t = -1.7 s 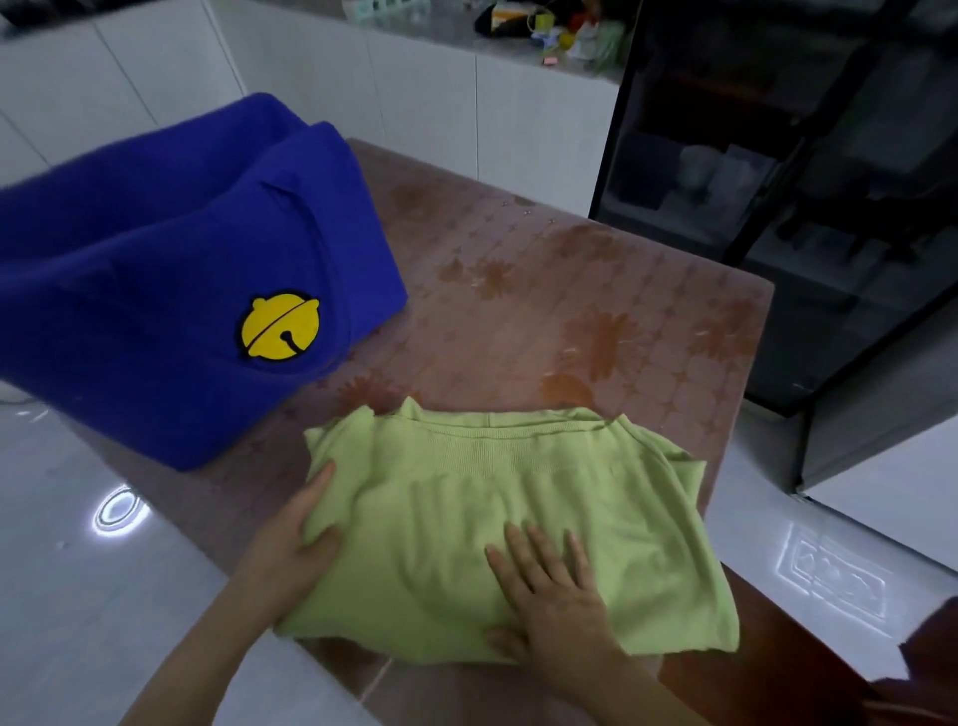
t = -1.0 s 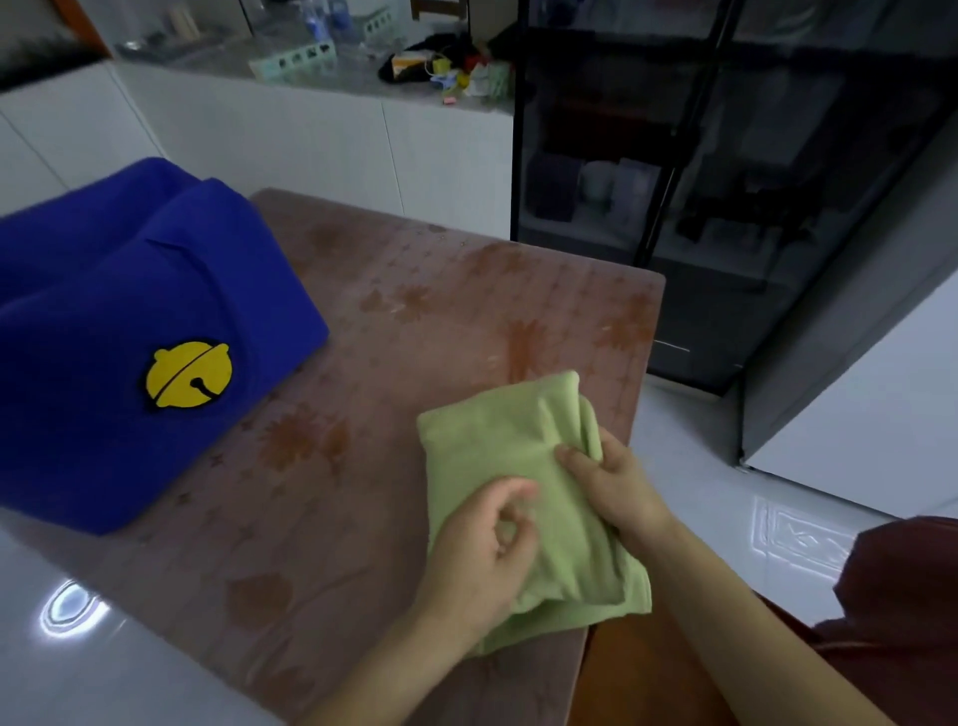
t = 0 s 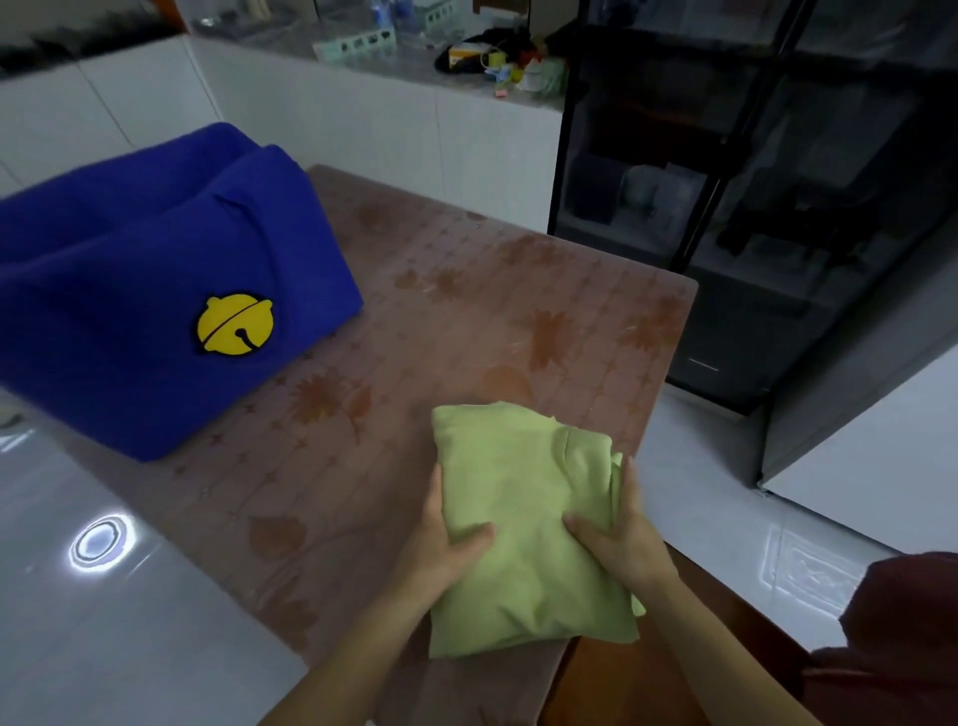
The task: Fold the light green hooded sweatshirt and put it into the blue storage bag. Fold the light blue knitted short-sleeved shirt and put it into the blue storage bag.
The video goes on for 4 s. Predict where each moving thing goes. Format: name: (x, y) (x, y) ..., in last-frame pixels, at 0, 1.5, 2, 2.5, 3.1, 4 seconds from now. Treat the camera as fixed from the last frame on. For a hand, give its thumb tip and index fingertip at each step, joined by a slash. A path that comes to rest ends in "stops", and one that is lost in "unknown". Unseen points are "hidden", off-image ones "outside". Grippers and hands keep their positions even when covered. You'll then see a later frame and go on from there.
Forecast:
light green hooded sweatshirt: (527, 524) (138, 296) (170, 298) (157, 284) (178, 257) (178, 257)
left hand: (503, 528)/(447, 455) (119, 284)/(164, 263) (112, 316)/(152, 292) (142, 342)/(167, 284) (366, 405)/(402, 331) outside

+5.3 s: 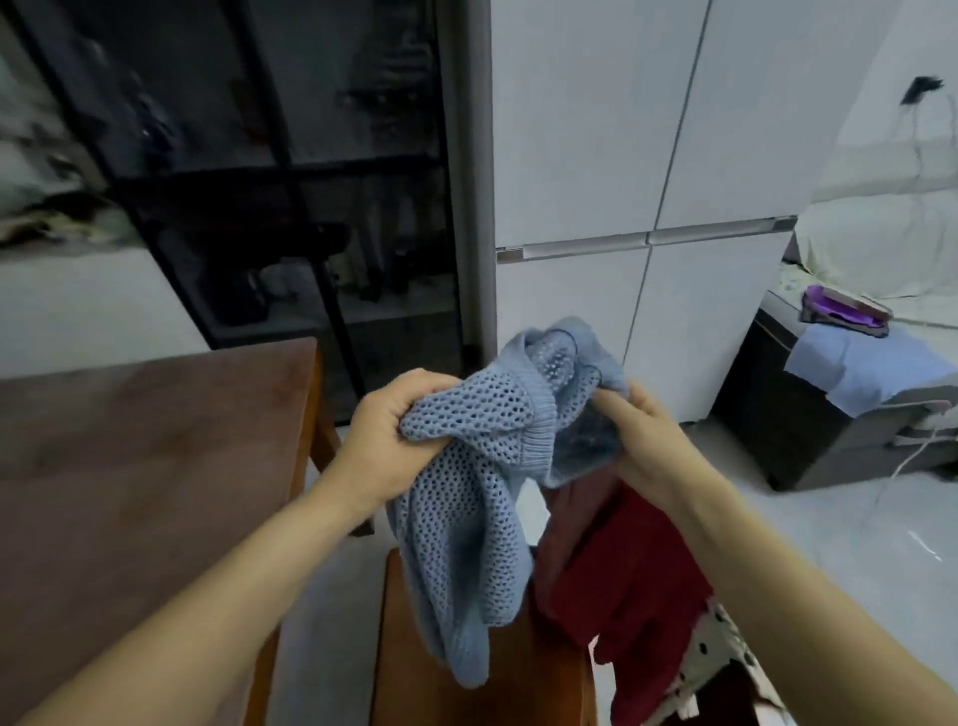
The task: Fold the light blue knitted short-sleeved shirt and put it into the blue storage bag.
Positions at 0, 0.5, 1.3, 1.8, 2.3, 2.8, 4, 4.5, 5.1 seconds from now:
light blue knitted shirt: (494, 457) (392, 572) (405, 487) (374, 555) (334, 548) (275, 517) (89, 578) (128, 587) (162, 571)
left hand: (469, 420)/(478, 395) (380, 487)/(369, 406) (376, 489)/(349, 467) (222, 522)/(235, 526) (184, 535)/(150, 524) outside/(19, 528) outside outside outside
right hand: (573, 387)/(570, 387) (327, 443)/(308, 459) (343, 371)/(308, 377) (356, 436)/(361, 419) (447, 401)/(444, 386) (427, 331)/(421, 319) (66, 396)/(108, 343) (66, 462)/(43, 423) (207, 426)/(208, 420)

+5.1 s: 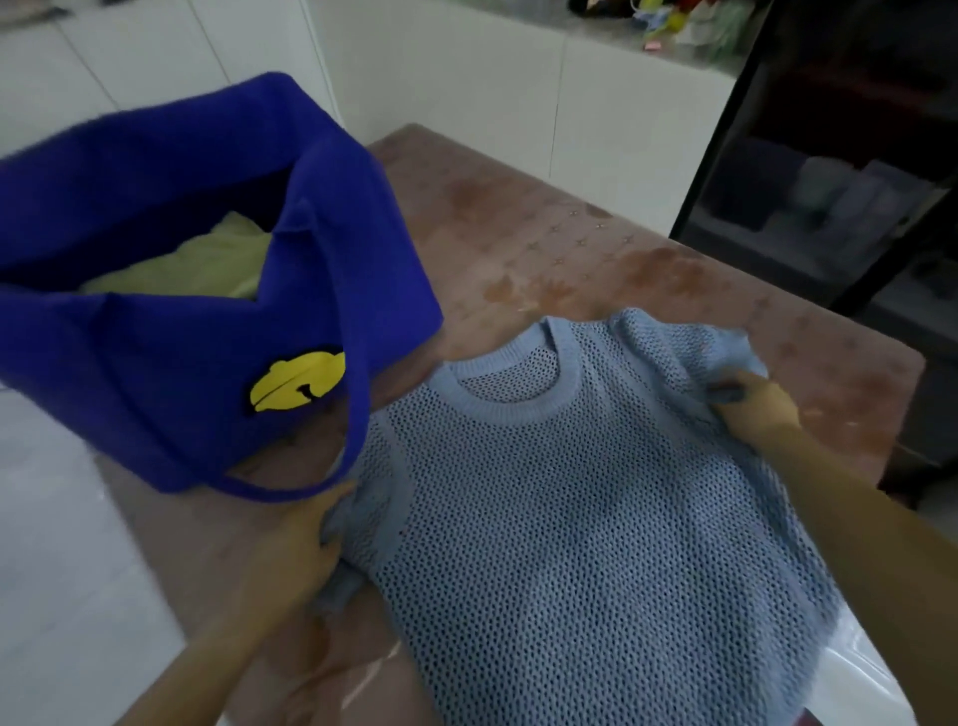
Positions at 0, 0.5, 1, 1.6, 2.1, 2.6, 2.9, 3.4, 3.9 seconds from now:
light blue knitted shirt: (584, 524) (559, 545) (569, 552) (550, 586) (592, 572) (603, 563) (595, 559) (608, 548) (645, 529)
left hand: (334, 519)/(333, 484) (310, 559)/(254, 510) (288, 536)/(265, 537) (243, 501)/(245, 479) (447, 494)/(439, 445) (444, 535)/(466, 514) (475, 501)/(493, 476) (604, 426)/(611, 374) (718, 353)/(718, 316)
right hand: (719, 397)/(716, 382) (676, 571)/(700, 515) outside outside outside outside outside (843, 628)/(868, 599) (822, 616)/(851, 658)

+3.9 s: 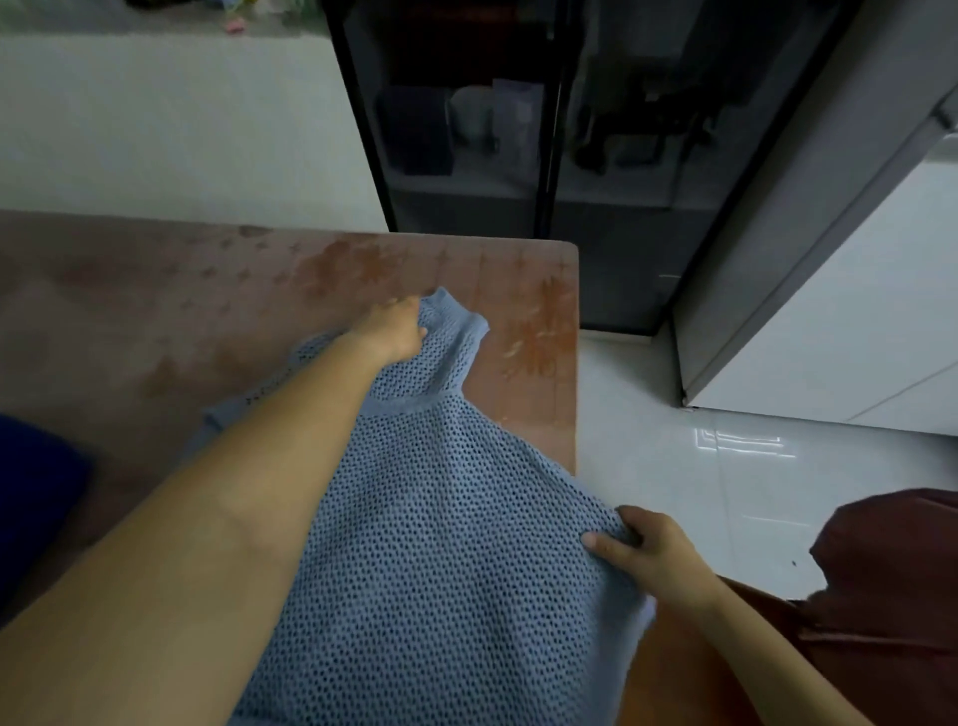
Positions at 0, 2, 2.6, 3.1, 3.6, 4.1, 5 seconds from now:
light blue knitted shirt: (434, 539) (388, 652) hidden hidden outside (285, 697) outside
left hand: (424, 327)/(410, 290) outside unknown
right hand: (578, 536)/(617, 551) (633, 689)/(639, 676) unknown

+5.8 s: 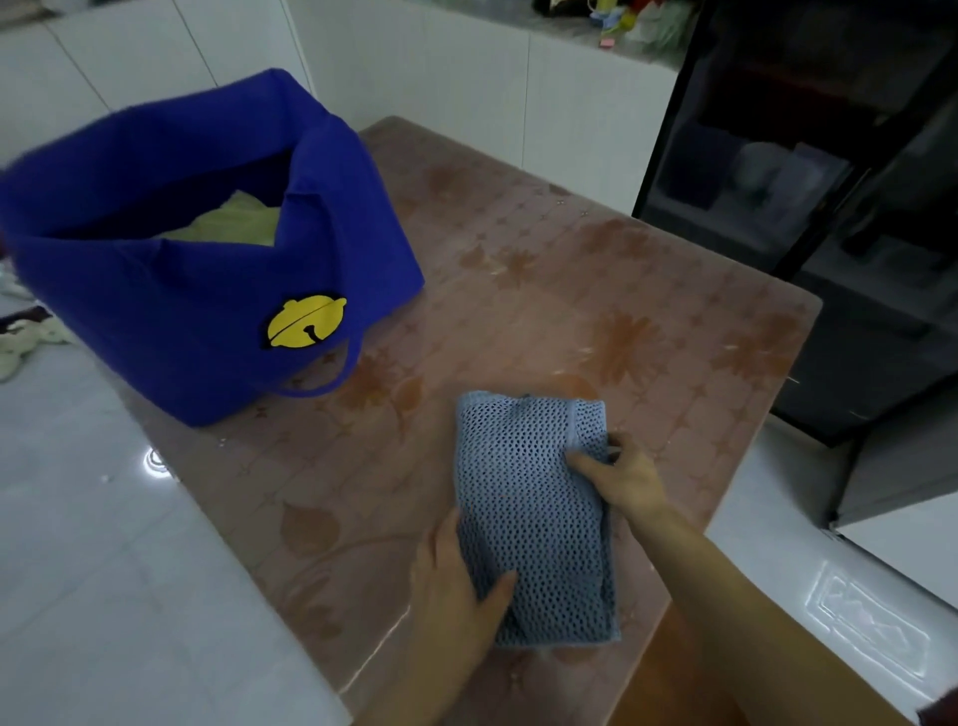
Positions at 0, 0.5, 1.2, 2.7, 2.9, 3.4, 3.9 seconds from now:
light blue knitted shirt: (534, 516) (512, 523) (496, 527) outside (165, 50) (278, 187) (333, 229)
left hand: (522, 570)/(461, 498) (434, 517)/(417, 443) (461, 568)/(370, 521) outside (138, 58)/outside (255, 166)/(289, 133) (308, 209)/(333, 178)
right hand: (562, 451)/(600, 435) (574, 525)/(618, 473) (536, 492)/(572, 443) unknown

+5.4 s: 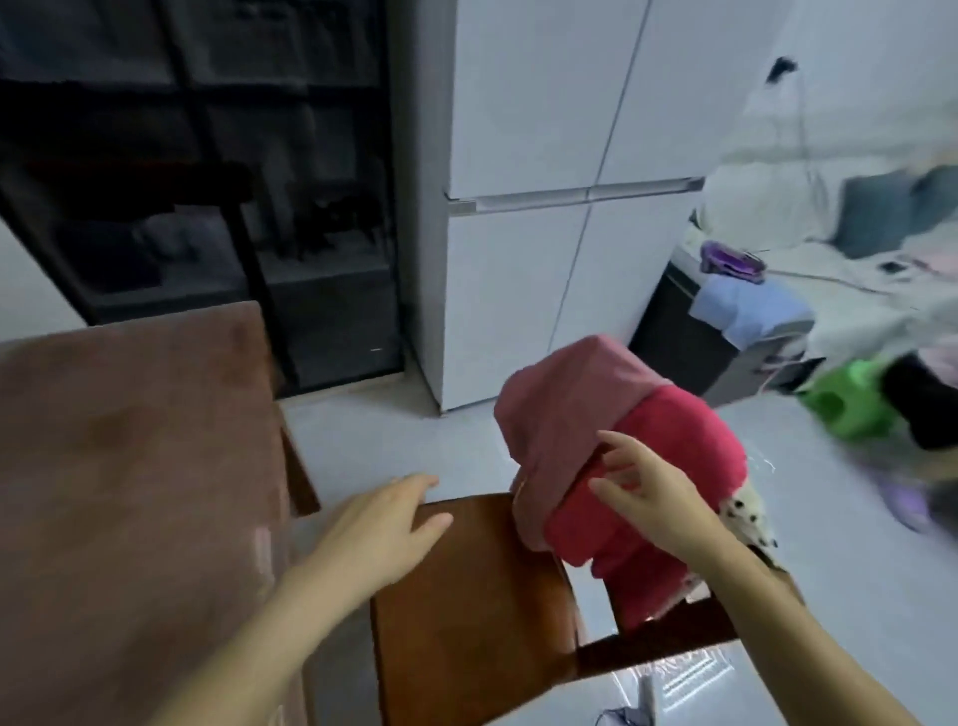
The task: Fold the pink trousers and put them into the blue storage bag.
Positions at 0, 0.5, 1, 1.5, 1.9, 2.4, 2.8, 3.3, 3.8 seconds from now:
pink trousers: (561, 412) (561, 412) (578, 396) (578, 371) (575, 293) (482, 409) (412, 478) (362, 430) (343, 425)
left hand: (455, 503)/(441, 458) (622, 415)/(606, 398) (601, 406)/(577, 387) (506, 364)/(478, 342) (439, 297)/(385, 265) (300, 403)/(279, 400) (312, 359)/(302, 356) (287, 548)/(244, 530) (130, 375)/(78, 372)
right hand: (590, 484)/(594, 432) (699, 414)/(699, 402) (652, 365)/(654, 390) (633, 281)/(637, 243) (607, 163)/(600, 89) (549, 220)/(519, 164) (338, 376)/(330, 323) (296, 266)/(295, 232) (374, 252)/(384, 233)

